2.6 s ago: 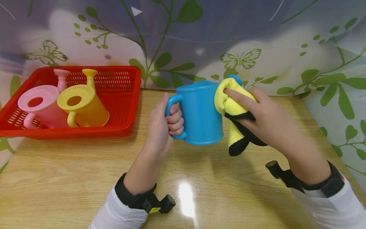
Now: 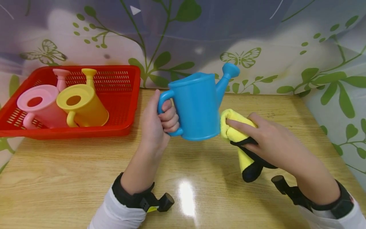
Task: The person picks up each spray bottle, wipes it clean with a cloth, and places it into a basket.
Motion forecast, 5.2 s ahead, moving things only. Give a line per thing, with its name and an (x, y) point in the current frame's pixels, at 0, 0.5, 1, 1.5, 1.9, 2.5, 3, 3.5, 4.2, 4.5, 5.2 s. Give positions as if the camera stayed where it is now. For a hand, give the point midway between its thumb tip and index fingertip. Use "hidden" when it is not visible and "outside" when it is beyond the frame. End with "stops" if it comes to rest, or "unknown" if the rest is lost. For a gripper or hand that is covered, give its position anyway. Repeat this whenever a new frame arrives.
blue watering can: (196, 106) (201, 111) (204, 112) (207, 115) (208, 116) (201, 111) (196, 106) (199, 108) (203, 112) stops
yellow and black cloth: (245, 140) (245, 131) (245, 115) (247, 107) (247, 103) (243, 117) (244, 133) (247, 136) (244, 120) (247, 107) (247, 102)
left hand: (163, 102) (169, 104) (171, 105) (174, 107) (176, 108) (167, 104) (162, 102) (164, 103) (170, 105) stops
right hand: (233, 135) (235, 125) (237, 108) (241, 97) (240, 91) (233, 108) (232, 126) (235, 130) (235, 113) (241, 100) (241, 94)

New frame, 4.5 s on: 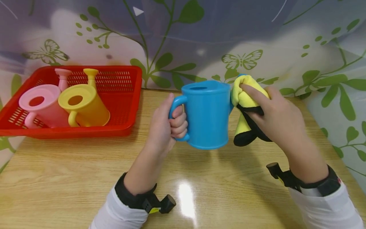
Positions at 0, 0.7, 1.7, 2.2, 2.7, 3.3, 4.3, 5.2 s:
blue watering can: (206, 115) (206, 115) (199, 109) (196, 106) (194, 105) (197, 106) (194, 108) (193, 109)
yellow and black cloth: (249, 108) (249, 103) (239, 129) (241, 144) (253, 131) (253, 130) (252, 130) (252, 123)
left hand: (174, 106) (173, 107) (166, 103) (163, 103) (168, 103) (181, 112) (197, 132) (196, 135)
right hand: (242, 101) (243, 95) (229, 120) (227, 132) (245, 119) (245, 117) (245, 117) (246, 111)

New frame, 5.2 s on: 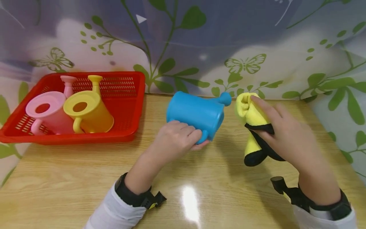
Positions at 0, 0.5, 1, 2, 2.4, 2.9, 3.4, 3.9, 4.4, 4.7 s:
blue watering can: (196, 114) (193, 116) (196, 118) (198, 130) (197, 129) (192, 120) (196, 122) (194, 128) stops
yellow and black cloth: (256, 128) (241, 131) (240, 138) (211, 127) (206, 127) (233, 139) (245, 144) (238, 136) (212, 115) (212, 112)
left hand: (199, 140) (200, 140) (203, 141) (207, 144) (206, 143) (202, 143) (203, 147) (200, 150) stops
right hand: (249, 116) (231, 124) (225, 124) (195, 115) (191, 114) (212, 125) (219, 131) (208, 125) (188, 106) (188, 104)

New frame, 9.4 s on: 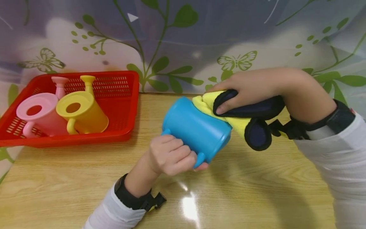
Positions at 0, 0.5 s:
yellow and black cloth: (241, 114) (222, 104)
right hand: (208, 106) (192, 99)

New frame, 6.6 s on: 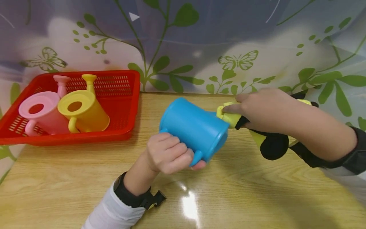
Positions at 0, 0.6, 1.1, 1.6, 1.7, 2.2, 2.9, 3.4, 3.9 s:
blue watering can: (194, 129) (201, 135) (195, 131) (192, 128) (192, 127) (183, 117) (128, 86) (106, 89) (105, 95)
yellow and black cloth: (256, 129) (237, 121) (250, 128) (262, 133) (264, 134) (270, 133) (278, 138) (278, 134) (282, 132)
left hand: (195, 157) (200, 162) (195, 158) (193, 154) (193, 153) (179, 134) (104, 105) (100, 106) (106, 104)
right hand: (230, 122) (217, 114) (225, 122) (237, 120) (240, 121) (247, 122) (258, 124) (259, 119) (265, 116)

